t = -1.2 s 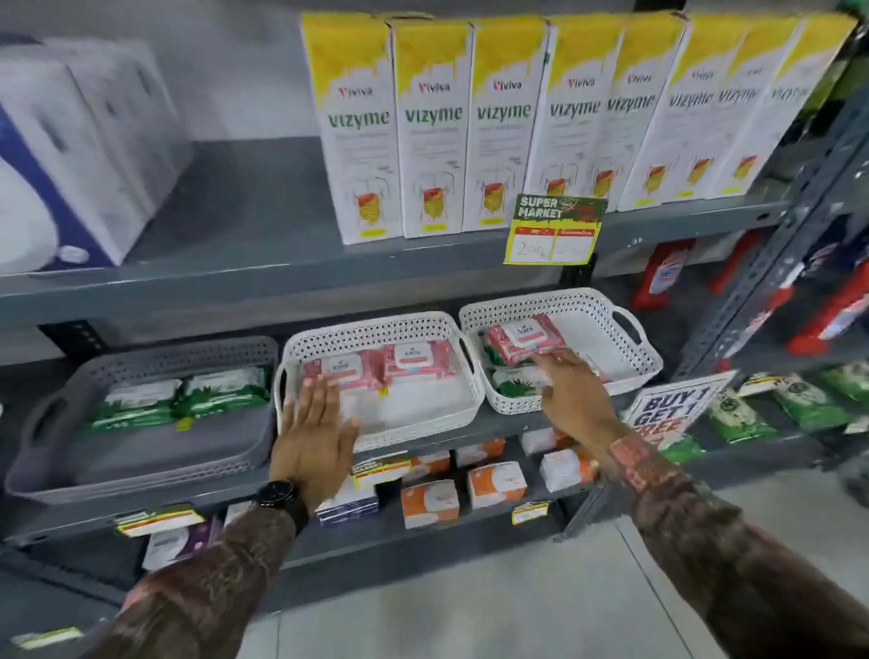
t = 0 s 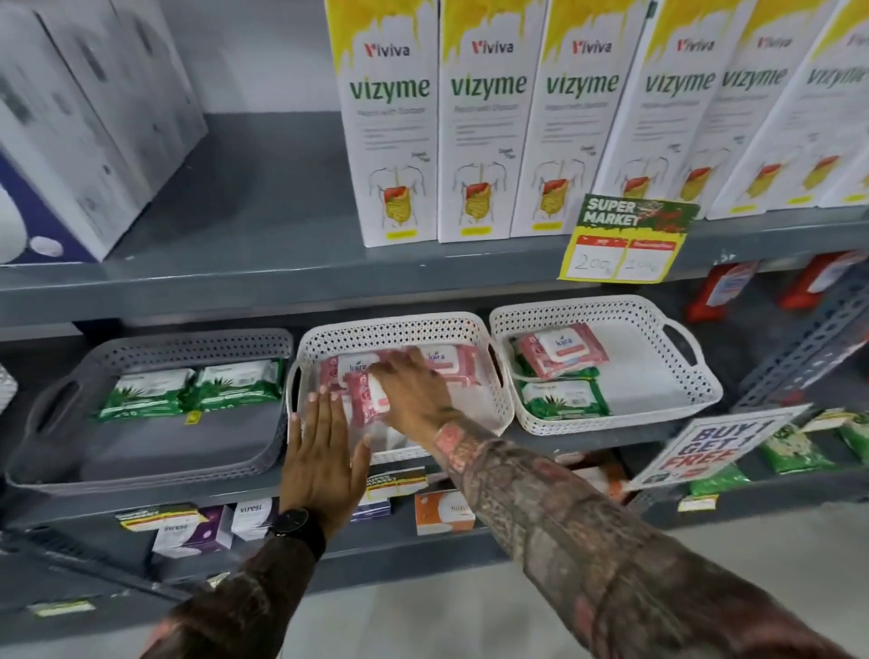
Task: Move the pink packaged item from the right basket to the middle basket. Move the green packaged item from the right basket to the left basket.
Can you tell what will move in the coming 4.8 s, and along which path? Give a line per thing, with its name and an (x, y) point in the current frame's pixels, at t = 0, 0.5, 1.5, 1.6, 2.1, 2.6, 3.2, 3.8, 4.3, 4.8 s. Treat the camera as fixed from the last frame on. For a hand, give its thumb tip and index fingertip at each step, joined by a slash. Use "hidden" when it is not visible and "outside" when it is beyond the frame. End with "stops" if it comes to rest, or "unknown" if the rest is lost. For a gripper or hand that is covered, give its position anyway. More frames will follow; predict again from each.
pink Kara wipes pack: (562, 349) (562, 349) (444, 383) (443, 384) (451, 387) stops
green wipes pack: (562, 398) (562, 398) (562, 398) (562, 398) (546, 398) (470, 332) (91, 411) (148, 419) stops
green wipes pack: (527, 364) (527, 364) (527, 364) (527, 364) (527, 364) (527, 364) (527, 364) (527, 364) (542, 353) (540, 350)
left hand: (363, 438)/(333, 397) (362, 436)/(331, 396) (364, 436)/(334, 398) (363, 436)/(334, 398) (365, 435)/(335, 396) (324, 429)/(294, 385) (72, 476)/(39, 449) (129, 442)/(107, 409) (378, 431)/(359, 394) (378, 428)/(362, 397)
right hand: (393, 411)/(375, 365) (506, 335)/(509, 292) (451, 410)/(444, 353) (449, 416)/(444, 353) (563, 413)/(527, 380) (463, 357)/(468, 294) (110, 439)/(103, 383) (228, 377)/(233, 327) (551, 370)/(550, 325) (549, 373)/(534, 335)

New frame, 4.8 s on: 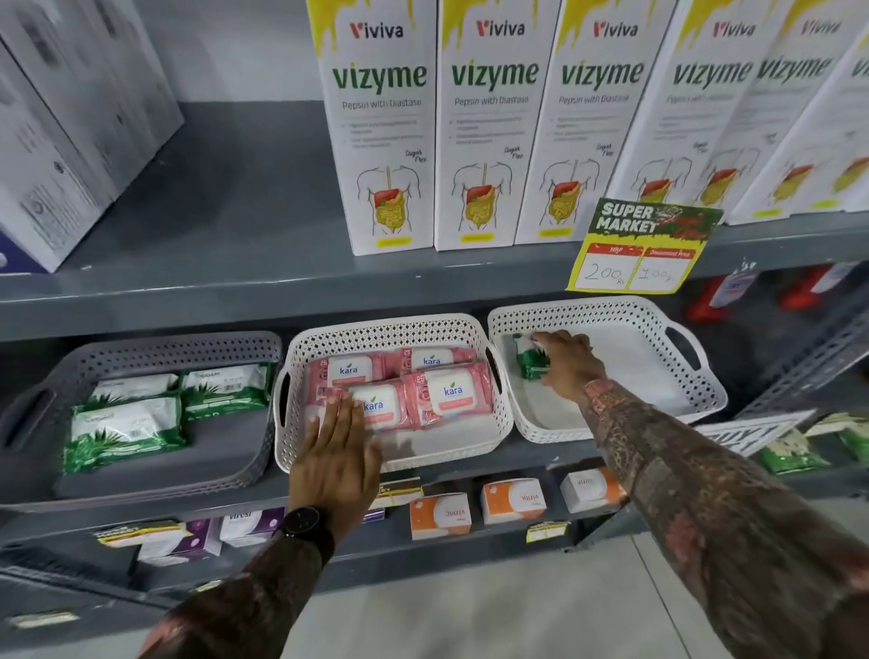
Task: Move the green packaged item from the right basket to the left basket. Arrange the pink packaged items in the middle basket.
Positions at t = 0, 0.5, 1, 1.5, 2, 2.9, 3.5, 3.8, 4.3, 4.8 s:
pink Kara wipes pack: (373, 406) (373, 406) (373, 406) (373, 406) (373, 406) (373, 406) (376, 406) (372, 407) (353, 427) (354, 428)
pink Kara wipes pack: (449, 391) (449, 391) (449, 391) (449, 391) (449, 391) (449, 391) (445, 397) (441, 397) (436, 416) (431, 417)
green wipes pack: (125, 431) (125, 431) (125, 431) (129, 432) (136, 443) (127, 454) (99, 459) stops
green wipes pack: (540, 355) (364, 329) (199, 423) (194, 428) (214, 436) (199, 447) (210, 444) stops
left hand: (371, 440)/(355, 405) (253, 440)/(230, 394) (82, 486)/(52, 453) (106, 474)/(115, 407) (102, 474)/(122, 420) (141, 407)/(139, 374) (382, 443)/(385, 379) (378, 436)/(379, 379) (369, 446)/(369, 392) (378, 394)/(357, 360)
right hand: (549, 379)/(534, 338) (357, 353)/(354, 303) (206, 451)/(192, 394) (217, 437)/(182, 394) (227, 444)/(211, 423) (170, 410)/(204, 365) (459, 435)/(438, 370) (453, 423)/(439, 369) (426, 437)/(431, 390) (403, 397)/(412, 356)

